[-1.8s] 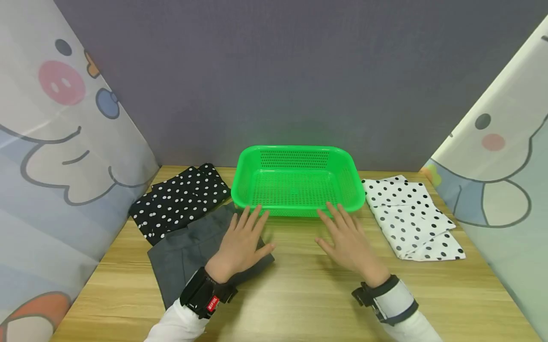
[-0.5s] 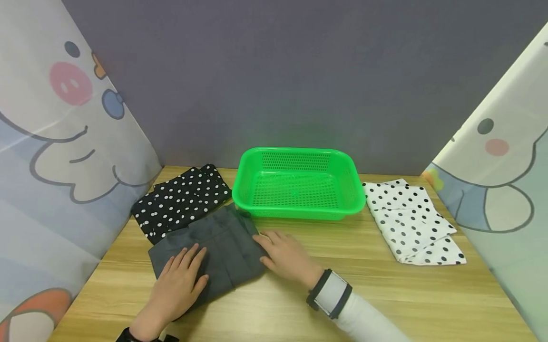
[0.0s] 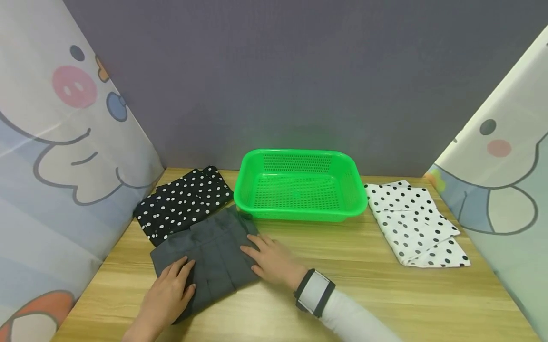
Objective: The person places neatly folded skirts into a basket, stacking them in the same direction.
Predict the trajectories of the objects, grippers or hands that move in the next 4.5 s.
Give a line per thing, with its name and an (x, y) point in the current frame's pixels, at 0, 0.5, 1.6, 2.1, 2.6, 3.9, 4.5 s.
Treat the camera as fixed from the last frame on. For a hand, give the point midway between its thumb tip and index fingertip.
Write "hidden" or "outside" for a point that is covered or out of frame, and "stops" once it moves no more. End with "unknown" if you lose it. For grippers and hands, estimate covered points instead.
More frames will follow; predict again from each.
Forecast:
folded dark gray pleated skirt: (211, 257) (212, 261) (242, 273) (270, 270) (285, 269) (297, 267) (298, 268)
left hand: (189, 279) (191, 285) (221, 294) (249, 289) (264, 285) (274, 276) (258, 261)
right hand: (243, 261) (245, 270) (277, 284) (306, 287) (321, 287) (335, 272) (340, 265)

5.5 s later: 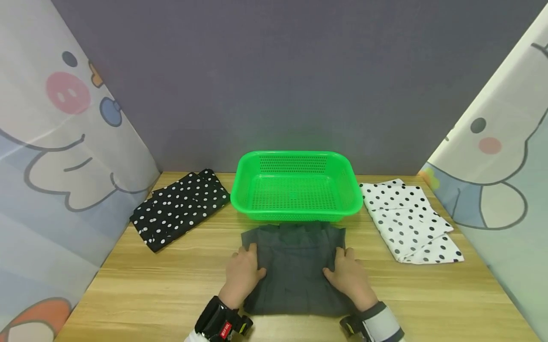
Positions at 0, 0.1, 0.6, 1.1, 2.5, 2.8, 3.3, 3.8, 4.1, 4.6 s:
folded dark gray pleated skirt: (295, 267) (295, 267) (295, 266) (296, 271) (302, 210) (303, 190) (302, 170) (302, 173) (300, 178) (297, 184)
left hand: (257, 265) (257, 265) (256, 259) (255, 264) (259, 204) (260, 182) (264, 159) (268, 162) (269, 164) (268, 171)
right hand: (335, 265) (333, 265) (330, 266) (334, 276) (343, 212) (342, 189) (338, 166) (332, 167) (330, 172) (324, 182)

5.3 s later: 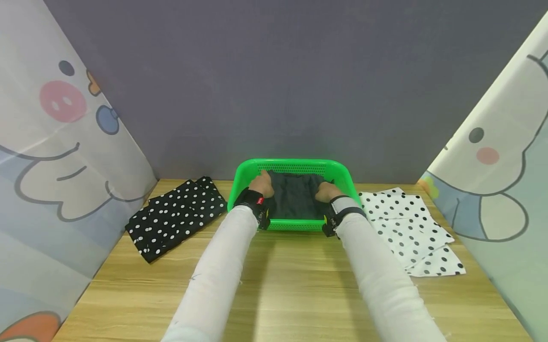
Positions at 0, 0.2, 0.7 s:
left hand: (266, 180) (265, 192) (267, 193)

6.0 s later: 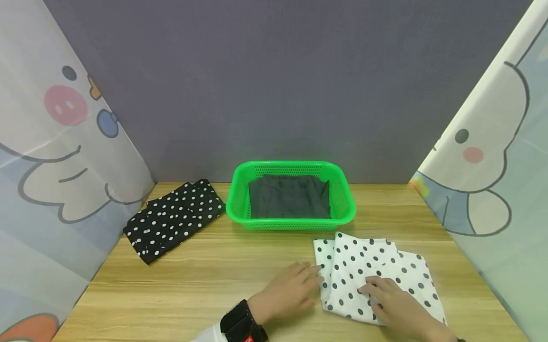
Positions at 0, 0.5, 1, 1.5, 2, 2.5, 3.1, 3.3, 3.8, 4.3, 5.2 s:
folded white skirt with black polka dots: (376, 279) (348, 277) (327, 274) (307, 274) (294, 273) (291, 273) stops
left hand: (321, 296) (312, 299) (289, 297) (268, 293) (254, 292) (255, 286) (249, 268) (247, 268) (248, 272) stops
right hand: (369, 306) (341, 302) (334, 289) (342, 282) (325, 279) (323, 277) (333, 270) stops

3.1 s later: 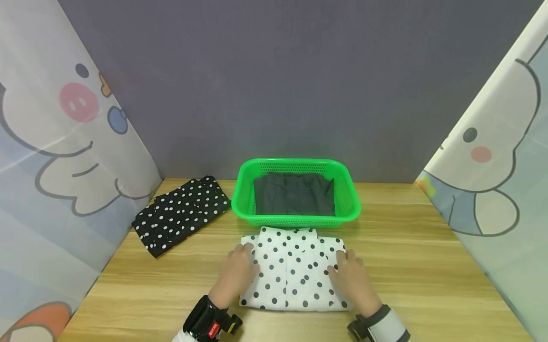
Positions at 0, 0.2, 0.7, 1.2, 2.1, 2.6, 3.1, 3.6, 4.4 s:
folded white skirt with black polka dots: (295, 269) (295, 269) (294, 269) (292, 269) (293, 270) (297, 269) (299, 239) (298, 211) (299, 178)
left hand: (253, 263) (252, 263) (252, 267) (252, 268) (249, 267) (249, 267) (252, 237) (254, 207) (258, 173)
right hand: (336, 267) (339, 266) (340, 269) (339, 269) (338, 270) (344, 271) (344, 241) (341, 209) (341, 176)

